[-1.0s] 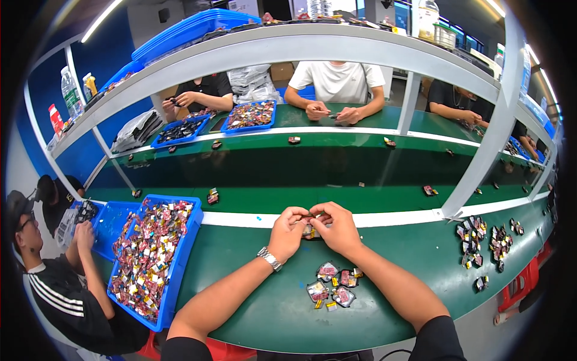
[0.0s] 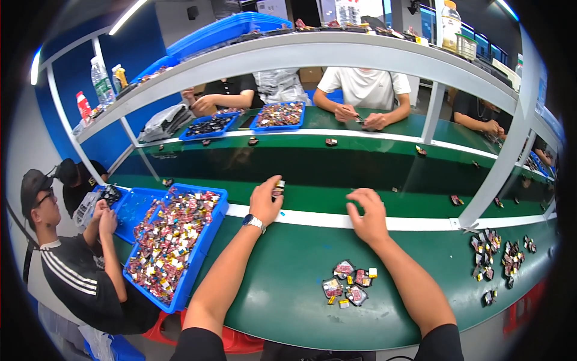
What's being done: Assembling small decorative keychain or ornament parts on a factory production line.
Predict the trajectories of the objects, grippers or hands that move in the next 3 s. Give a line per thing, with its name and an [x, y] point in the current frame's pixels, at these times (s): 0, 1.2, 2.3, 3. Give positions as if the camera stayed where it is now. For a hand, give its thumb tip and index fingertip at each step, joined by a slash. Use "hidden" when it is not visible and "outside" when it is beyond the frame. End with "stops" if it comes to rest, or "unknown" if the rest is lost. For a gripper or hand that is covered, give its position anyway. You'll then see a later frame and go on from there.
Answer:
small black casing with red circuit board and battery: [278, 190] [326, 215] [329, 217] [319, 220]
left hand: [280, 198]/[278, 178] [326, 213]/[332, 206] [327, 217]/[333, 206] [333, 213]/[338, 205]
right hand: [355, 205]/[355, 197] [337, 224]/[334, 217] [333, 222]/[333, 216] [340, 219]/[336, 212]

